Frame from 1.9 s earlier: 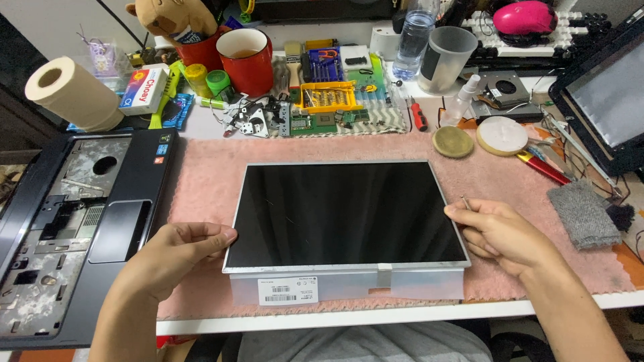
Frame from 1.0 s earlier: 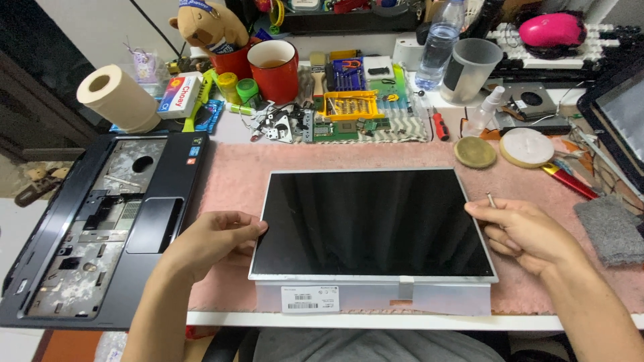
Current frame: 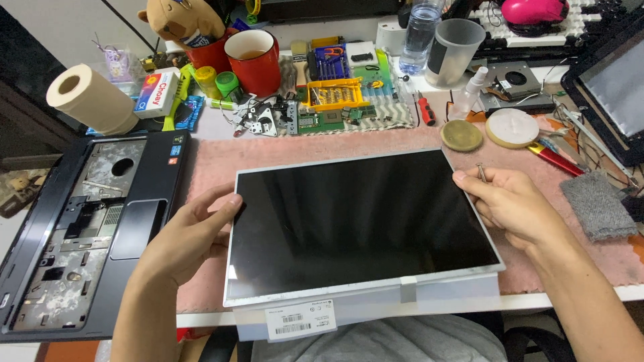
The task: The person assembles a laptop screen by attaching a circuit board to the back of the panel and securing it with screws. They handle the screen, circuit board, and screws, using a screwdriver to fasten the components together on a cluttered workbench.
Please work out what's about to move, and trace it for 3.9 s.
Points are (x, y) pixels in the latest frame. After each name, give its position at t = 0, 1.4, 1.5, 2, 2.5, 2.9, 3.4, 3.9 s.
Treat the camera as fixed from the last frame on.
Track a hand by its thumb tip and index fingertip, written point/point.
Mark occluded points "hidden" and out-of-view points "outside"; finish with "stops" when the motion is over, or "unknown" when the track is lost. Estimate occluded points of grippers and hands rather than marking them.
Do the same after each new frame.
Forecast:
black LCD panel with green circuit board: (354, 221) (366, 201) (367, 203) (369, 206) stops
silver screen frame with labeled plastic flap: (354, 224) (371, 208) (373, 208) (383, 209) (381, 209) (383, 209) (380, 208) (386, 209)
small metal screwdriver: (482, 173) (494, 174) stops
left hand: (238, 201)/(243, 185) (263, 205)/(267, 188) stops

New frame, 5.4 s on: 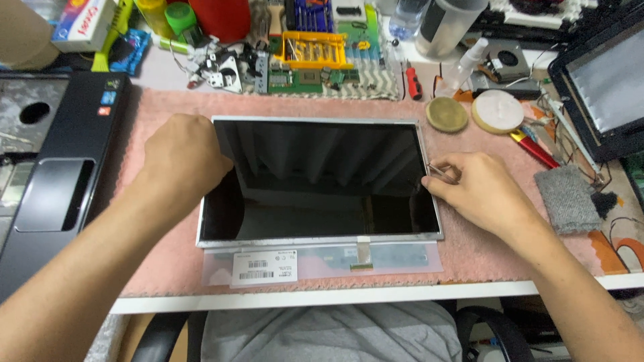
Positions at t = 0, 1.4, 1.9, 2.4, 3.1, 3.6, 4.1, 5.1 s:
silver screen frame with labeled plastic flap: (318, 182) (15, 196) (45, 198) stops
small metal screwdriver: (437, 171) (172, 163) (397, 130) (420, 143) (428, 151) (463, 200) (449, 218) (431, 211)
left hand: (216, 159)/(203, 148) outside (85, 175)/(94, 157) (289, 163)/(278, 111) (288, 168)/(275, 117) (245, 197)/(256, 176) (240, 211)/(249, 199) (299, 213)/(308, 187)
right hand: (425, 180)/(431, 180) (147, 189)/(154, 177) (383, 138)/(369, 139) (403, 163)/(404, 127) (406, 157)/(407, 129) (432, 199)/(427, 176) (430, 217)/(414, 192) (414, 212)/(392, 192)

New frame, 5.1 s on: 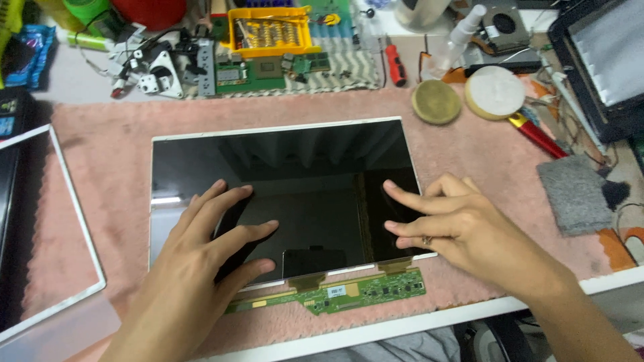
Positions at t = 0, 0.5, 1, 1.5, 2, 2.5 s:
small metal screwdriver: (428, 241) (425, 238) (429, 227) (425, 228) (415, 224) (439, 234)
left hand: (268, 262)/(276, 227) (268, 262)/(274, 223) (263, 264)/(268, 226) (257, 263)/(265, 226) (259, 256)/(267, 220) (240, 254)/(244, 234)
right hand: (407, 242)/(379, 220) (404, 244)/(378, 224) (407, 235)/(387, 219) (412, 226)/(385, 210) (399, 217)/(381, 201) (402, 227)/(376, 215)

